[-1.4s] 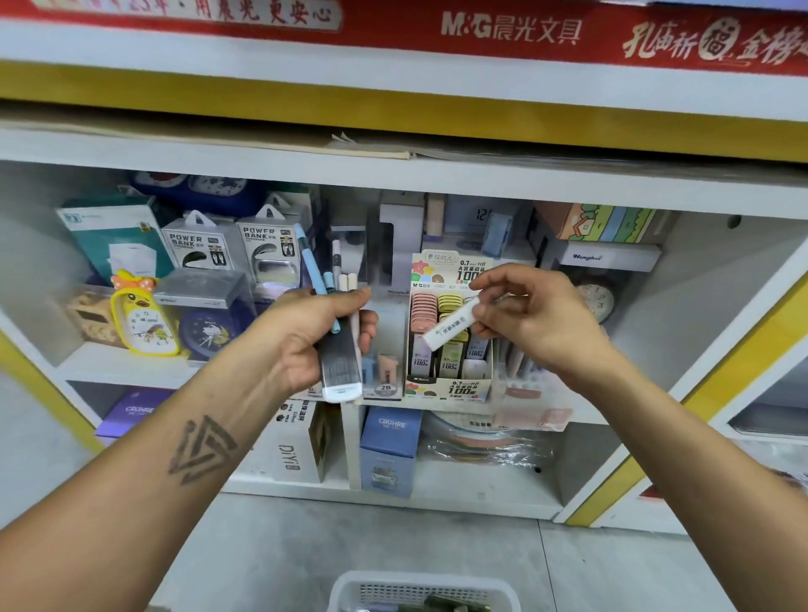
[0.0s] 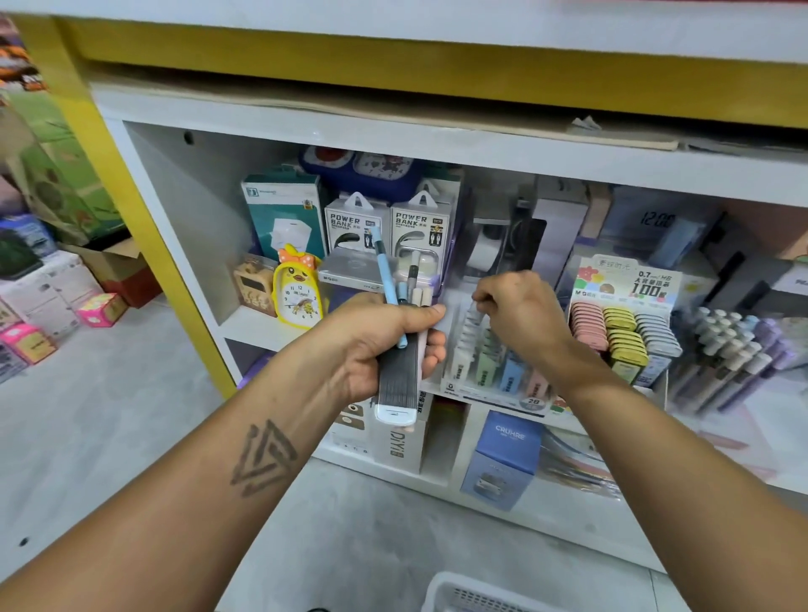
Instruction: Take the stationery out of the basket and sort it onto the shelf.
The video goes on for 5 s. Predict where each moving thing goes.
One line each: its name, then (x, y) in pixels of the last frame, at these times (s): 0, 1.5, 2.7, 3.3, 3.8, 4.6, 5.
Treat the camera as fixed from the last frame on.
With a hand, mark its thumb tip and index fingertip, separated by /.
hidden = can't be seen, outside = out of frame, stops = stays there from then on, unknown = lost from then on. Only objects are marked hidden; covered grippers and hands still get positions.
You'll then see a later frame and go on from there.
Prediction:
pencil lead case with white cap: (398, 379) (639, 433) (628, 427) (632, 440) (666, 462) (629, 439) (623, 453)
pale pink mechanical pencil: hidden hidden (790, 374) (762, 405) hidden hidden hidden
beige mechanical pencil: (419, 309) (681, 372) (668, 350) (690, 354) (733, 393) (737, 388) (726, 393)
light blue mechanical pencil: (388, 285) (647, 330) (620, 321) (632, 331) (690, 345) (633, 335) (656, 337)
light blue mechanical pencil: (403, 294) (664, 347) (639, 340) (651, 352) (712, 370) (652, 353) (684, 366)
left hand: (447, 317)/(441, 327) (707, 394)/(708, 397) (682, 370)/(685, 375) (698, 381)/(701, 387) (751, 410)/(768, 421) (688, 394)/(690, 386) (707, 414)/(718, 403)
right hand: (488, 302)/(479, 304) (784, 364)/(789, 352) outside (774, 390)/(782, 380) (800, 331)/(791, 320) (751, 360)/(753, 347) (737, 365)/(734, 365)

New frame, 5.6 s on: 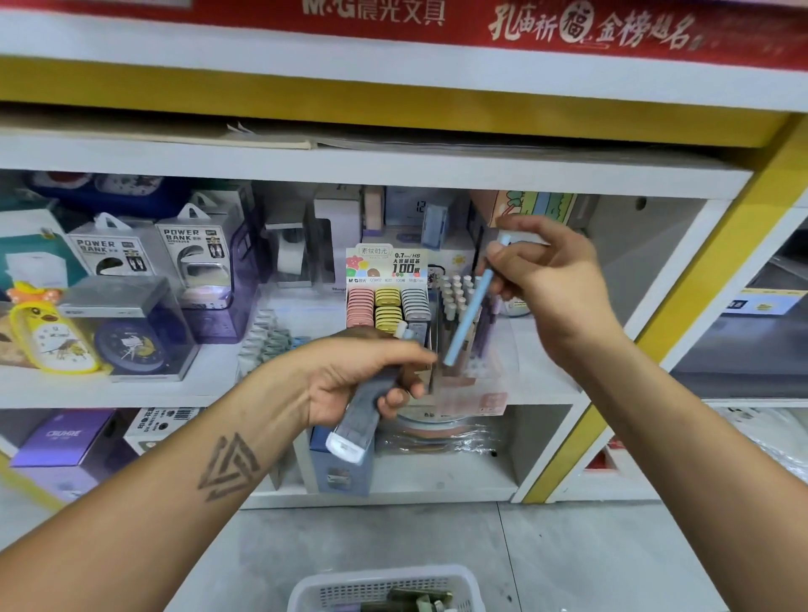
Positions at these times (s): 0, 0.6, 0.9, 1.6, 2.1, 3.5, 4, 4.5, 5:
pencil lead case with white cap: (360, 419) (400, 394) (401, 396) (399, 396) (409, 392) (406, 383) (408, 376) (375, 359) (382, 361)
light blue mechanical pencil: (405, 336) (403, 385) (403, 387) (403, 387) (404, 380) (482, 315) hidden hidden hidden
gray mechanical pencil: hidden hidden hidden hidden hidden hidden (435, 324) (466, 312) (460, 326)
left hand: (440, 367)/(429, 372) (436, 344)/(442, 348) (438, 345)/(446, 350) (435, 351)/(436, 350) (438, 335)/(455, 342) (430, 339)/(436, 336) (429, 329)/(439, 324) (380, 309)/(391, 316) (393, 313)/(398, 320)
right hand: (494, 251)/(497, 236) (504, 291)/(502, 291) (493, 299)/(492, 304) (493, 279)/(480, 267) (436, 324)/(440, 321) (488, 301)/(488, 305) (435, 310)/(435, 306) (491, 265)/(486, 259) (481, 287)/(479, 279)

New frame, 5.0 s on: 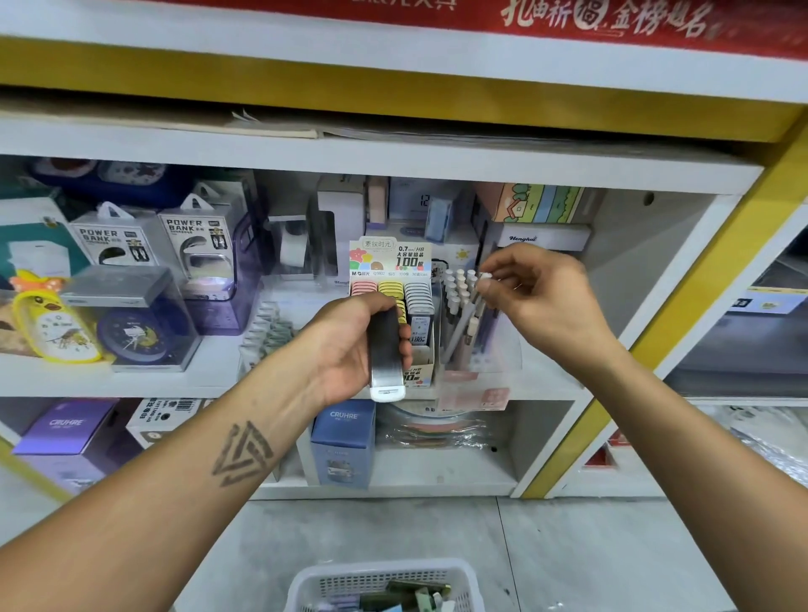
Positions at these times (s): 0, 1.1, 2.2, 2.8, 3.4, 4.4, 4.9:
pencil lead case with white cap: (385, 353) (411, 355) (342, 332) (311, 280) (435, 281) (421, 322) (418, 328)
left hand: (396, 306)/(402, 313) (422, 327)/(434, 319) (334, 325)/(325, 282) (223, 370)/(255, 323) (337, 348)/(374, 292) (366, 351)/(398, 300) (360, 353)/(392, 298)
right hand: (485, 281)/(483, 273) (510, 288)/(492, 277) (324, 343)/(319, 286) (325, 268)/(315, 257) (464, 243)/(457, 247) (424, 299)/(428, 296) (457, 289)/(437, 275)

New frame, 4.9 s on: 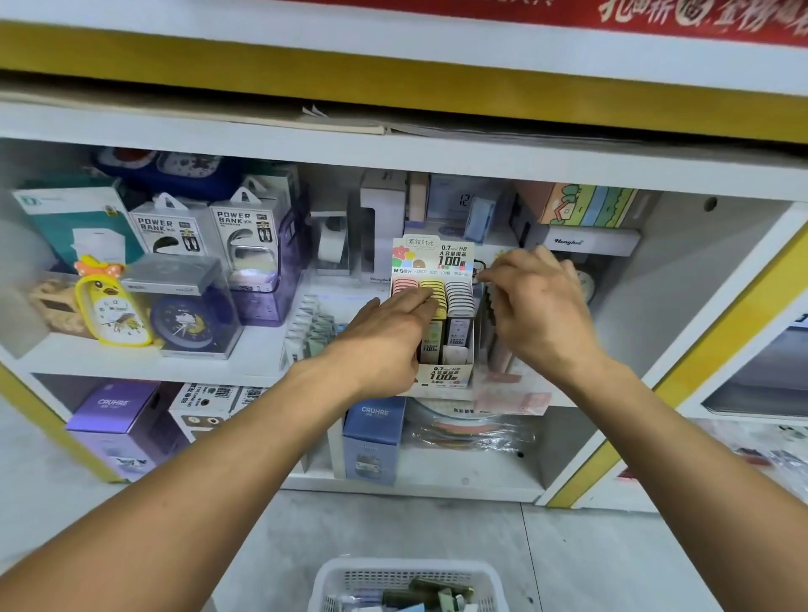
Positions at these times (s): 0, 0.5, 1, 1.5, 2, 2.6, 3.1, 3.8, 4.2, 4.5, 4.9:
bunch of pens and erasers: hidden hidden hidden hidden hidden outside outside (394, 539) (378, 423) (393, 365) (421, 352)
white mechanical pencil: hidden hidden hidden hidden hidden hidden hidden (482, 549) (470, 427) (484, 362) (566, 319)
purple mechanical pencil: hidden hidden hidden hidden hidden hidden hidden outside (368, 477) (392, 417) (425, 399)
pencil lead case with white cap: hidden hidden hidden hidden hidden hidden hidden (440, 492) (422, 363) (430, 333) (440, 298)
left hand: (403, 350)/(436, 297) (374, 548)/(376, 530) outside outside/(386, 594) outside outside outside (436, 556)/(429, 544) (431, 420)/(424, 413) (439, 360)/(437, 360) (464, 346)/(461, 346)
right hand: (504, 290)/(483, 276) (449, 569)/(429, 569) outside outside/(474, 604) outside/(452, 607) outside/(451, 595) (442, 596)/(434, 586) (516, 509)/(520, 494) (498, 380)/(491, 358) (512, 301)/(510, 295) (596, 265)/(596, 265)

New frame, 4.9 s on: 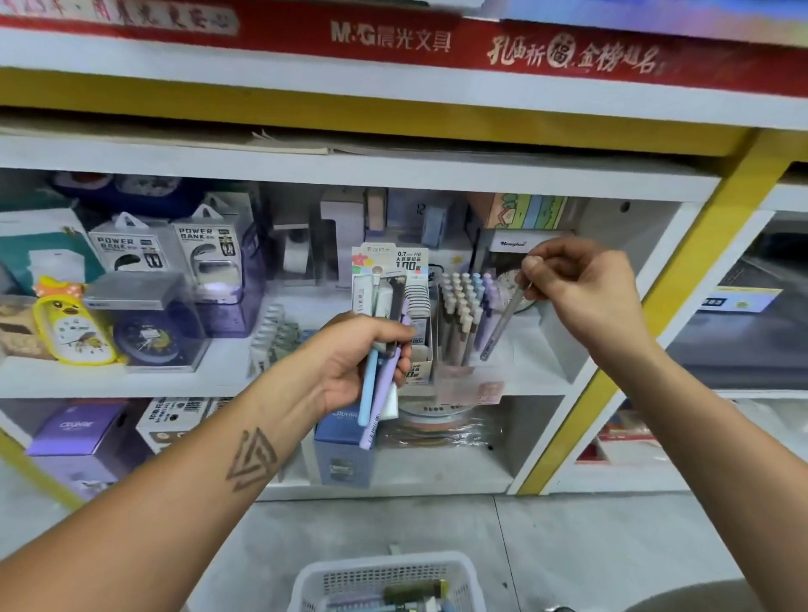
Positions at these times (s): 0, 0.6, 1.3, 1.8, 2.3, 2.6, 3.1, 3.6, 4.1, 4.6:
bunch of pens and erasers: (377, 351) (379, 350) (366, 350) (383, 353) (394, 345) (399, 344) (399, 336) (368, 327) (341, 344) (286, 325)
white mechanical pencil: (506, 313) (462, 320) (453, 338) hidden hidden hidden hidden hidden hidden hidden
purple mechanical pencil: (383, 394) (388, 385) (388, 382) (406, 393) (506, 308) (496, 322) (488, 322) hidden hidden hidden
white eraser: (390, 401) (396, 393) (395, 381) (410, 381) (422, 380) (432, 370) (432, 365) (411, 345) (402, 321) (387, 317)
purple mechanical pencil: hidden hidden (376, 361) (397, 376) (411, 360) (419, 353) (419, 348) (390, 335) (360, 365) (305, 339)
pencil lead case with white cap: (393, 300) (386, 297) (366, 298) (403, 305) (398, 295) (398, 294) (396, 287) (357, 271) (356, 301) (295, 280)
left hand: (416, 343)/(414, 342) (412, 341)/(410, 338) (397, 332)/(400, 333) (425, 353)/(431, 343) (430, 343)/(433, 341) (433, 335)/(440, 332) (436, 327)/(446, 324) (404, 307)/(426, 306) (378, 340)/(386, 342) (321, 321)/(323, 321)
right hand: (528, 263)/(528, 263) (471, 285)/(469, 280) (448, 319)/(450, 314) (414, 325)/(419, 338) (532, 263)/(529, 265) (510, 293)/(506, 296) (497, 300)/(494, 295) (411, 345)/(414, 316) (405, 319)/(412, 295) (407, 299)/(405, 290)

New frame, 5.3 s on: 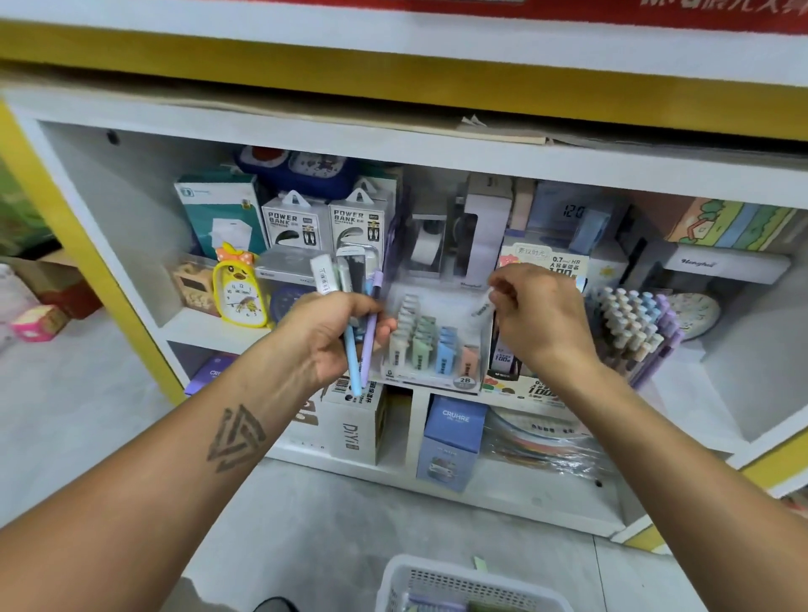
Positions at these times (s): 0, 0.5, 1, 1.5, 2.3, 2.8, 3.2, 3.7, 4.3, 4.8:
bunch of pens and erasers: (347, 322) (362, 338) (379, 344) (419, 338) (567, 370) (580, 369) (529, 348) (446, 320) (380, 328) (373, 331)
purple mechanical pencil: (370, 332) (384, 357) (403, 359) (529, 320) (686, 367) (684, 360) hidden hidden hidden hidden
blue eraser: hidden (388, 314) (409, 320) (444, 331) (610, 366) (633, 366) (608, 353) (530, 345) (457, 316) (449, 335)
pencil lead case with white cap: (352, 278) (378, 293) (400, 293) (439, 292) (600, 333) (619, 326) (556, 314) (471, 279) (413, 297) (408, 310)
left hand: (379, 317)/(382, 314) (399, 338)/(399, 337) (423, 341)/(422, 340) (462, 335)/(466, 335) (612, 377)/(614, 379) (627, 379)/(642, 383) (577, 354)/(575, 346) (492, 310)/(484, 311) (421, 320)/(424, 324) (413, 325)/(414, 325)
right hand: (498, 291)/(489, 289) (482, 333)/(471, 336) (474, 322)/(460, 313) (554, 269)/(550, 255) (709, 341)/(716, 342) (686, 334)/(673, 332) (634, 350)/(638, 346) (525, 352)/(519, 309) (470, 309)/(469, 300) (465, 322)/(449, 317)

